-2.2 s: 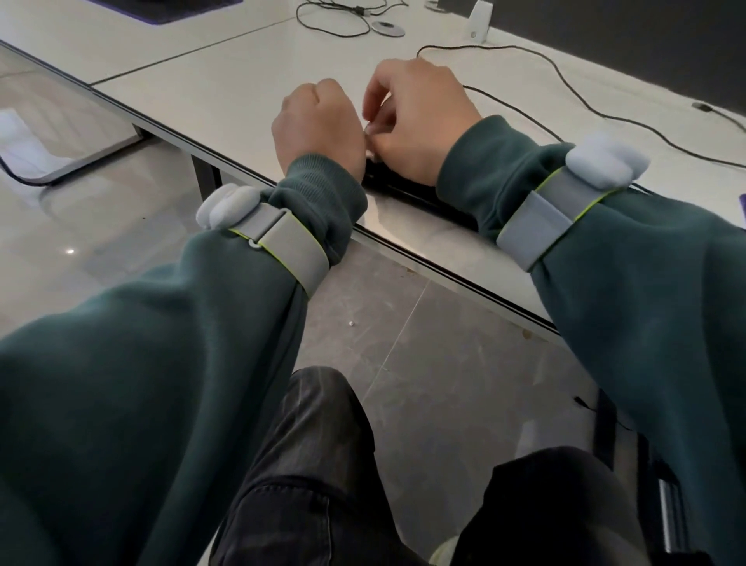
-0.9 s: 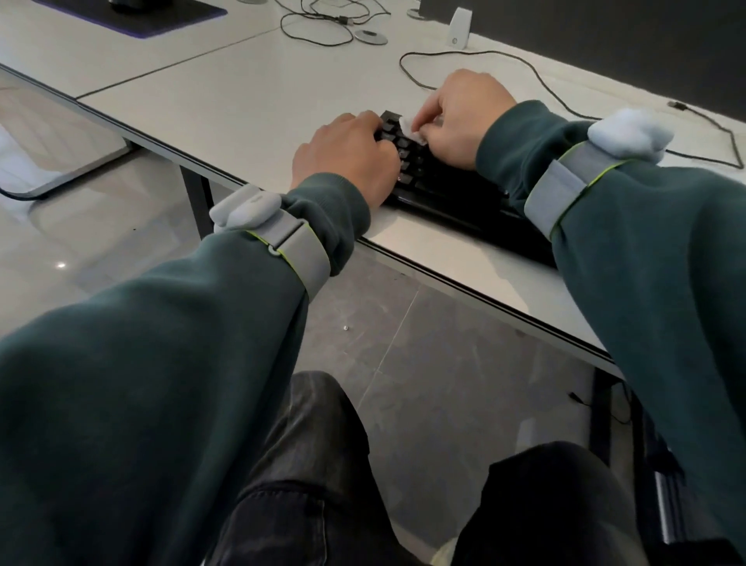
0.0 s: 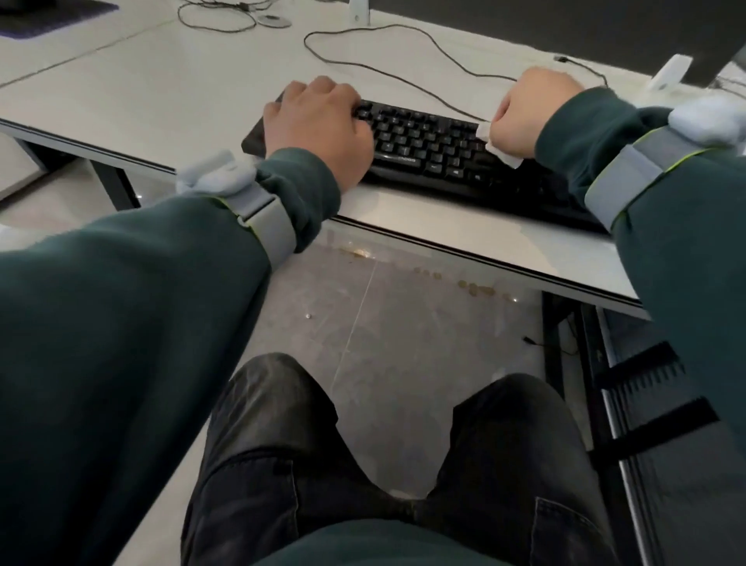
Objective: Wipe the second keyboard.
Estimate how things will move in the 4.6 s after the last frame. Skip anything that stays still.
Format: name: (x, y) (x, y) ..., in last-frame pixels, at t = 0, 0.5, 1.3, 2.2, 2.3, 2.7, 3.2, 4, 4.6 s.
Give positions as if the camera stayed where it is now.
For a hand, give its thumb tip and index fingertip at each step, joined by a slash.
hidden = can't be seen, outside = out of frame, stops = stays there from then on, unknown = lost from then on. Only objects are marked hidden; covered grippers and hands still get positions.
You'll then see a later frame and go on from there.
crumpled white wipe: (494, 142) (460, 131) (408, 114) (427, 113) (395, 101) (397, 102) (552, 135) (521, 158) (544, 153)
left hand: (353, 117)/(352, 102) (381, 132)/(377, 120) (342, 121)/(323, 99) (342, 127)/(331, 97) (341, 125)/(329, 95) (349, 122)/(335, 98) (371, 133)/(365, 109) (458, 163)/(457, 149) (480, 149)/(478, 131)
right hand: (494, 128)/(495, 140) (434, 115)/(432, 131) (417, 105)/(407, 111) (426, 111)/(418, 112) (398, 97)/(387, 96) (398, 97)/(392, 104) (561, 129)/(549, 142) (525, 156)/(507, 157) (521, 169)/(524, 194)

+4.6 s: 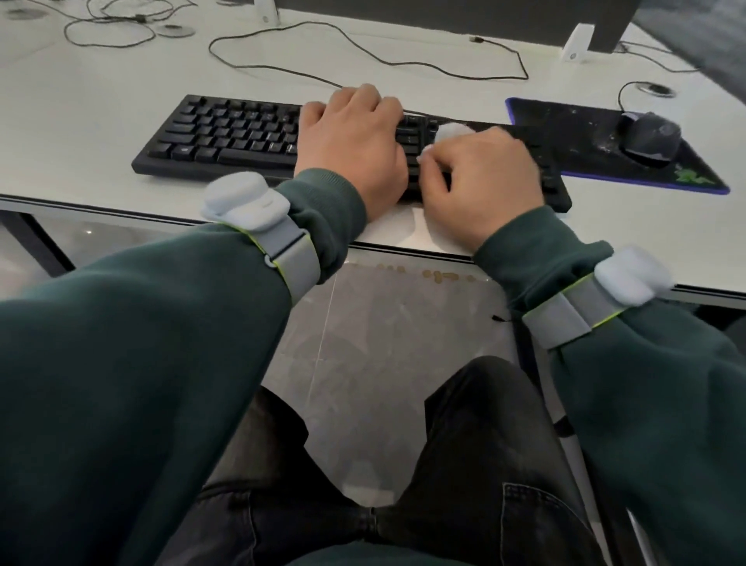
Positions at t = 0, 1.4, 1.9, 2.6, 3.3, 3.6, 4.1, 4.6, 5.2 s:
crumpled white wipe: (448, 135) (454, 154) (483, 125) (461, 151) (466, 121) (477, 117) (494, 110) (487, 114) (520, 148)
left hand: (384, 140)/(386, 122) (425, 159)/(421, 155) (427, 163)/(419, 160) (421, 164)/(413, 157) (427, 163)/(423, 160) (427, 165)/(422, 164) (428, 163)/(421, 160) (425, 165)/(416, 165) (427, 162)/(424, 159)
right hand: (427, 155)/(439, 180) (464, 169)/(453, 165) (500, 139)/(495, 155) (453, 174)/(453, 178) (480, 131)/(472, 161) (498, 125)/(506, 151) (482, 122)/(490, 144) (470, 129)/(480, 152) (513, 169)/(521, 166)

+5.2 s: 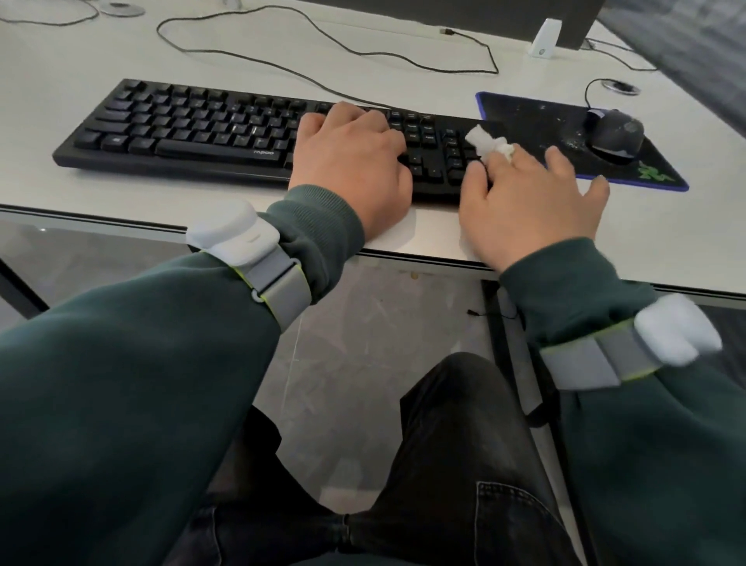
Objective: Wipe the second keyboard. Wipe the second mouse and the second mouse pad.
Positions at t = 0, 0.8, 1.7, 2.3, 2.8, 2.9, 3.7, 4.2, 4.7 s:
crumpled white wipe: (488, 144) (412, 156) (518, 132) (503, 120) (490, 109) (488, 108) (510, 121) (532, 112) (530, 103)
black wired keyboard: (291, 139) (291, 139) (297, 123) (286, 116) stops
left hand: (394, 157)/(391, 154) (385, 156)/(389, 147) (490, 168)/(499, 158) (524, 149)/(508, 147) (508, 146)/(511, 147) (509, 147)/(512, 153) (485, 158)/(486, 167) (488, 143)/(482, 141) (482, 138)/(480, 140)
right hand: (481, 166)/(490, 162) (386, 218)/(404, 174) (541, 117)/(526, 118) (535, 122)/(520, 130) (524, 131)/(510, 145) (507, 113)/(502, 130) (511, 118)/(520, 120) (538, 128)/(534, 115) (529, 118)/(534, 134)

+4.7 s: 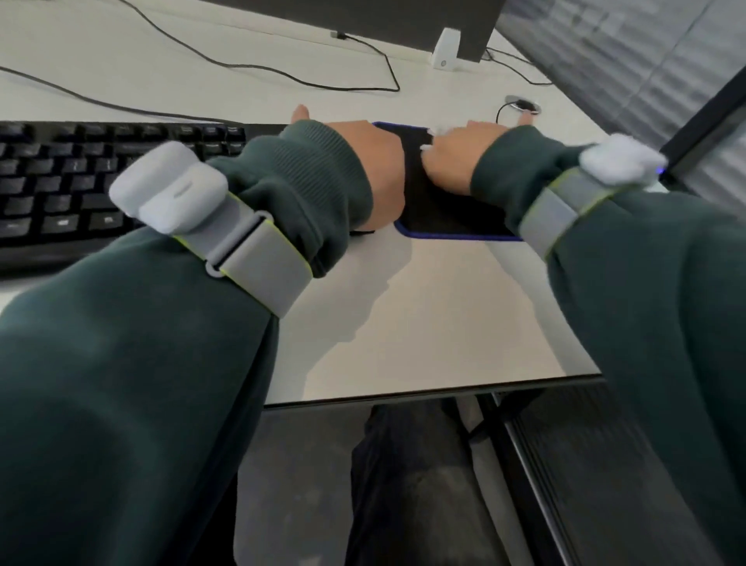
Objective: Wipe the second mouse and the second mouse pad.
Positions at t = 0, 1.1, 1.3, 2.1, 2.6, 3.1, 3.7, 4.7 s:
crumpled white wipe: (435, 135) (385, 125) (412, 148) (456, 185) (483, 177) (486, 162) (454, 165) (568, 135)
black wired mouse: (532, 160) (532, 160) (532, 160) (532, 160) (532, 160) (542, 159) (560, 164) (536, 157)
left hand: (383, 188)/(384, 182) (384, 182)/(377, 160) (389, 171)/(383, 172) (388, 183)/(391, 178) (398, 188)/(401, 181) (390, 186)/(400, 180) (395, 186)/(409, 196) (509, 161)/(497, 167)
right hand: (436, 156)/(443, 167) (398, 163)/(401, 163) (432, 163)/(426, 168) (472, 215)/(456, 192) (472, 198)/(484, 181) (472, 180)/(484, 172) (472, 193)/(458, 195) (575, 138)/(564, 135)

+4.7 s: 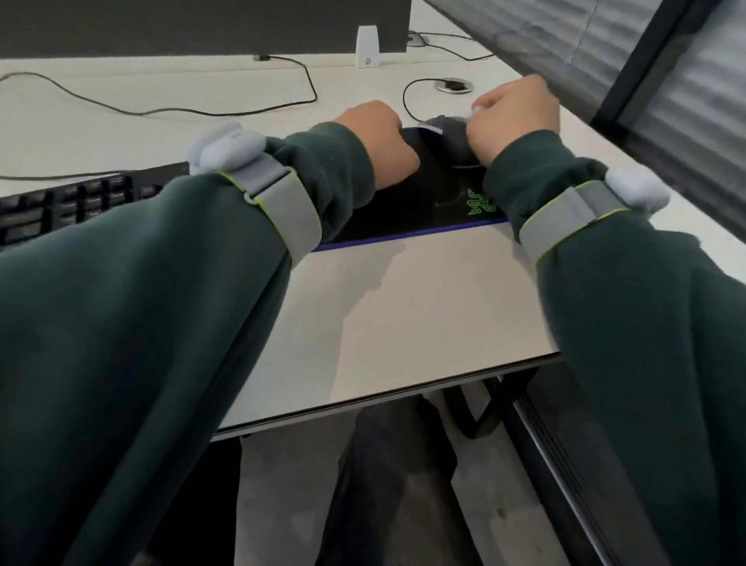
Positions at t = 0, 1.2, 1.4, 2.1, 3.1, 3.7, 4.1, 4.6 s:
crumpled white wipe: (476, 111) (306, 172) (379, 114) (352, 157) (350, 150) (381, 128) (361, 119) (321, 139)
black wired mouse: (451, 140) (373, 161) (358, 166) (337, 158) (341, 164) (354, 152) (349, 154) (347, 156)
left hand: (406, 152)/(399, 161) (325, 187)/(292, 147) (339, 201)/(308, 160) (357, 188)/(314, 172) (362, 192)/(318, 164) (349, 185)/(332, 127) (330, 178)/(324, 119) (339, 179)/(316, 126)
right hand: (480, 113)/(474, 111) (330, 173)/(308, 176) (383, 106)/(363, 102) (351, 157)/(340, 157) (355, 143)/(350, 137) (382, 123)/(375, 122) (356, 111)/(342, 99) (335, 138)/(309, 128)

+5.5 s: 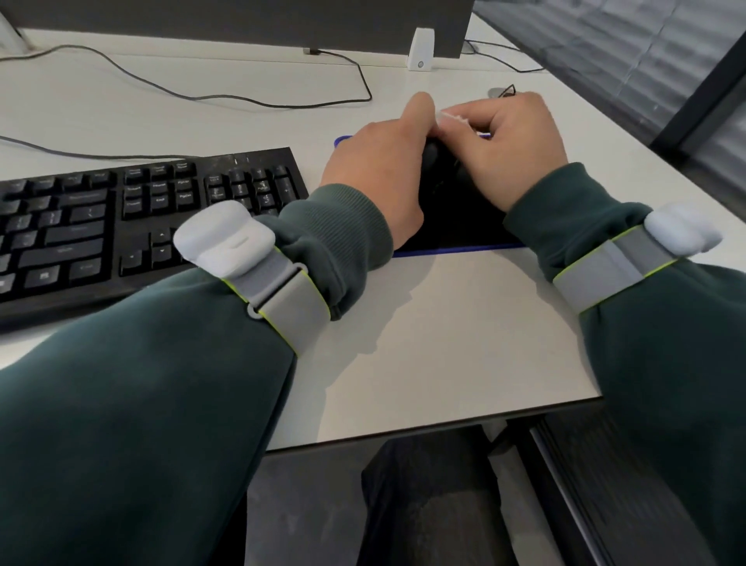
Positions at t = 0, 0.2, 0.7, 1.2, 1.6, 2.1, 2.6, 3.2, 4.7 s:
crumpled white wipe: (452, 118) (434, 139) (410, 150) (422, 159) (452, 166) (450, 183) (454, 173) (461, 212) (433, 158)
black wired mouse: (438, 163) (431, 167) (416, 173) (408, 174) (417, 174) (418, 174) (423, 175) (430, 177) (410, 124)
left hand: (416, 170)/(421, 127) (407, 182)/(407, 132) (431, 191)/(385, 168) (434, 206)/(373, 184) (435, 207)/(371, 184) (448, 208)/(379, 176) (447, 208)/(386, 176) (461, 214)/(390, 180) (426, 126)/(412, 149)
right hand: (442, 111)/(431, 134) (438, 124)/(424, 128) (419, 141)/(399, 128) (436, 149)/(418, 151) (465, 158)/(458, 166) (445, 183)/(442, 179) (454, 173)/(444, 177) (455, 213)/(465, 212) (439, 152)/(431, 157)

